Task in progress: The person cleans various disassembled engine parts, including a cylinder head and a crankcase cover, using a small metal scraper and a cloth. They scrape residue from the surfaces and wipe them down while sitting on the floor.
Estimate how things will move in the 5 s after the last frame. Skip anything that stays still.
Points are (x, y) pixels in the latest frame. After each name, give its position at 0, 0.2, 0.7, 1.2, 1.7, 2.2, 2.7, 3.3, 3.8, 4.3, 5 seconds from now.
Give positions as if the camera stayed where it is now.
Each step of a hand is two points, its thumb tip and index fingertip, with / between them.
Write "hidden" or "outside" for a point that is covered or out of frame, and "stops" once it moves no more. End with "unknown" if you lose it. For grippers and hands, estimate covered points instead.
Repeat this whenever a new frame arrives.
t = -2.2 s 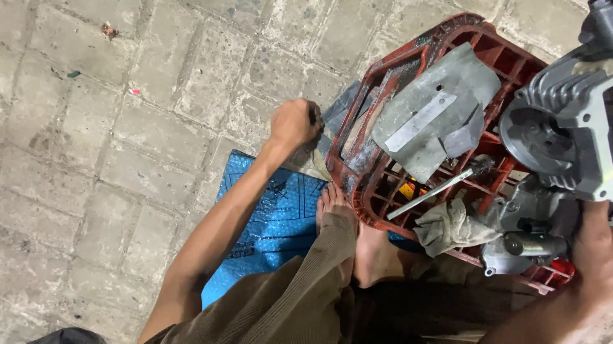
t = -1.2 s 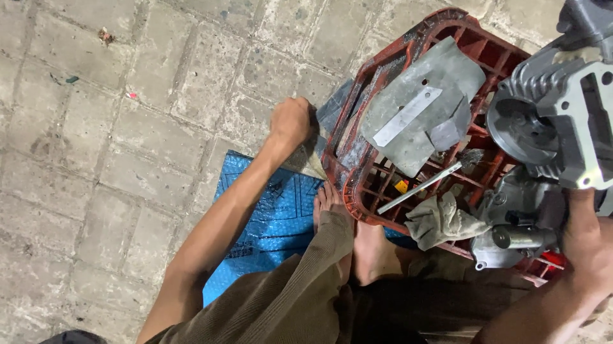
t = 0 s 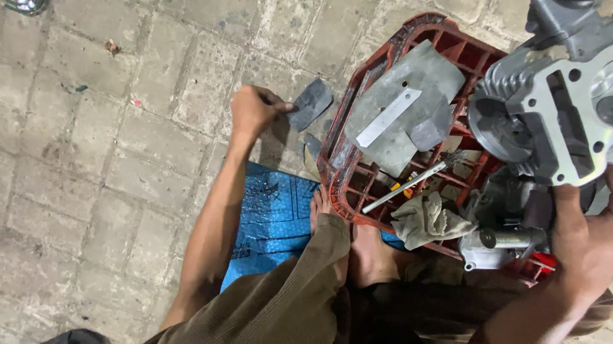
flat metal scraper blade: (388, 118) (388, 118) (388, 118) (388, 118) (388, 118) (388, 118) (388, 118) (388, 118) (379, 86) (369, 99) (352, 104)
dark brown sandpaper square: hidden hidden hidden hidden hidden hidden hidden (541, 203) (541, 203) (539, 193) (577, 187)
blue-grey sandpaper piece: (310, 104) (305, 104) (313, 97) (308, 97) (306, 103) (291, 100) stops
left hand: (288, 104)/(281, 105) (265, 103)/(265, 94) (306, 96)/(300, 102) (296, 104)/(291, 102) (287, 104)/(291, 100) (289, 105)/(279, 65) (312, 101)/(306, 80) (353, 114)/(349, 100) (344, 103)/(340, 90) (346, 108)/(350, 85) (439, 202)/(430, 183)
right hand: (564, 177)/(603, 167) (566, 182)/(598, 164) (559, 181)/(594, 161) (564, 177)/(594, 163) (560, 177)/(589, 159) (556, 174)/(584, 159) (531, 170)/(568, 162) outside (552, 195)/(567, 185) (504, 187)/(535, 179) (552, 181)/(594, 172)

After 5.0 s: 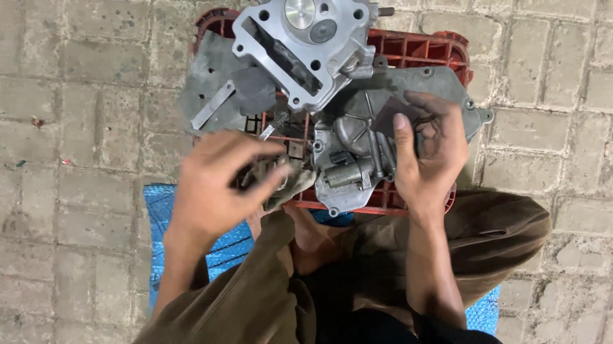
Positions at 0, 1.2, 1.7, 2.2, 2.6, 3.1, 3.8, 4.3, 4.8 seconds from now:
finned aluminium cylinder head: (302, 43) (302, 43) (302, 43) (326, 48) (325, 56) (110, 114) (169, 235) (169, 240) (177, 252)
dark brown sandpaper square: (395, 117) (462, 126) (445, 126) (438, 126) (435, 127) (432, 129) (417, 138) (415, 136) (463, 159)
left hand: (291, 168)/(278, 154) (241, 153)/(218, 205) (237, 115)/outside (249, 84)/outside (275, 109)/outside (88, 199)/outside (196, 248)/(130, 239) (197, 241)/(135, 247) (181, 237)/(108, 221)
right hand: (397, 118)/(417, 98) (444, 137)/(448, 124) (431, 144)/(433, 127) (435, 140)/(435, 123) (430, 143)/(431, 127) (429, 139)/(428, 130) (426, 143)/(422, 131) (424, 147)/(415, 134) (455, 172)/(453, 157)

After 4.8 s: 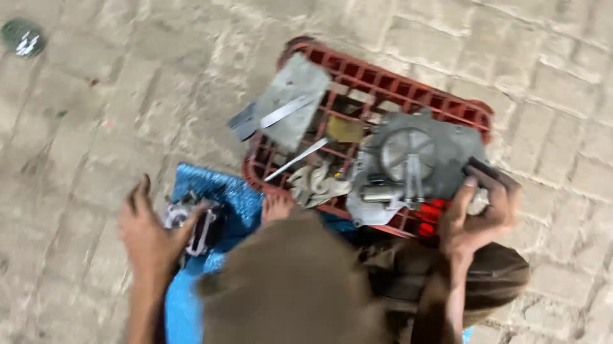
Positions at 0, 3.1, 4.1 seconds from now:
grey metal crankcase cover: (414, 164) hidden (359, 104)
crumpled beige cloth: (316, 183) hidden (335, 162)
dark brown sandpaper square: (481, 170) hidden (385, 37)
left hand: (207, 208)/(143, 180) (364, 191)/(360, 179) (348, 185)/(332, 192)

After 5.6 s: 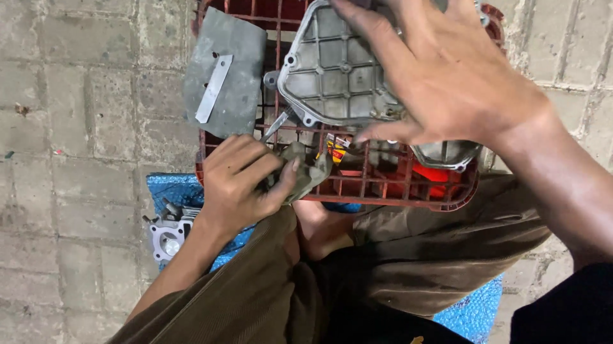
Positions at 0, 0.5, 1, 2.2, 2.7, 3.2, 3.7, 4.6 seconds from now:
grey metal crankcase cover: (374, 76) (398, 86) stops
flat metal scraper blade: (214, 88) (214, 88) (214, 88) (219, 85) (220, 77) (171, 95) (283, 154) (486, 185)
small silver-handled brush: (276, 125) (274, 138) (261, 148) (232, 109) stops
crumpled beige cloth: (302, 170) (290, 175) stops
dark brown sandpaper square: hidden (425, 134) (342, 165) (327, 178) (322, 178) (296, 162) (257, 109) (257, 109)
left hand: (290, 159)/(277, 171) (267, 157)/(260, 149) (247, 167)/(242, 156) (215, 112)/(202, 94) (208, 101)/(198, 95) (152, 93)/(135, 92) (238, 158)/(236, 156) (448, 174)/(452, 168)
right hand: (354, 156)/outside (409, 143)/(411, 132) (344, 173)/(351, 157) (331, 186)/(337, 173) (328, 186)/(334, 175) (300, 171)/(311, 138) (309, 179)/(328, 121) (471, 202)/(490, 189)

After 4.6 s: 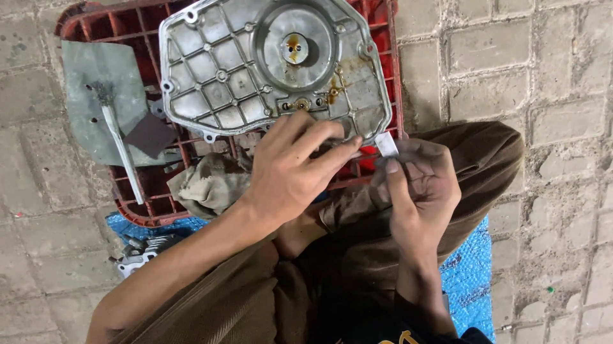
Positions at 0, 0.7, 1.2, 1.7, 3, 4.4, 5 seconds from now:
flat metal scraper blade: (387, 148) (403, 151) (417, 114) (411, 97) (397, 124) (385, 131) (391, 121)
left hand: (354, 146)/(354, 140) (225, 92)/(186, 89) (292, 150)/(256, 90) (290, 148)/(278, 88) stops
right hand: (392, 167)/(405, 149) (416, 148)/(419, 143) (420, 117)/(425, 105) (411, 105)/(426, 85) (387, 108)/(400, 101) (375, 122)/(392, 123) (381, 105)/(396, 105)

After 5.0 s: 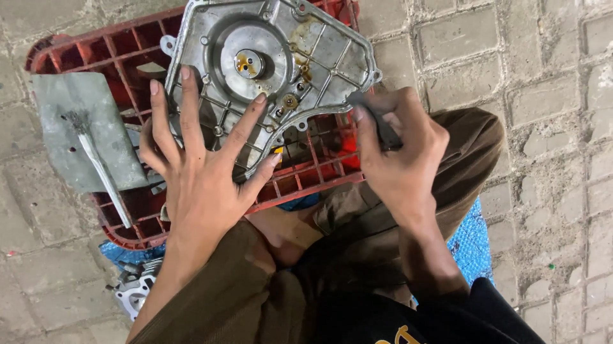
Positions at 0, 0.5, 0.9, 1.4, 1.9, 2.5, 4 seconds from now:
flat metal scraper blade: (374, 119) (355, 133) (357, 128) (351, 134) (325, 134) (311, 142) (309, 154)
left hand: (281, 154)/(263, 95) (282, 154)/(262, 95) (282, 156)/(262, 94) (280, 156)/(262, 94) (278, 161)/(265, 95) (283, 161)/(227, 87) (286, 160)/(212, 86)
right hand: (362, 104)/(376, 104) (354, 123)/(361, 112) (345, 125)/(353, 121) (346, 121)/(360, 117) (324, 132)/(329, 122) (303, 145)/(302, 127) (303, 156)/(299, 143)

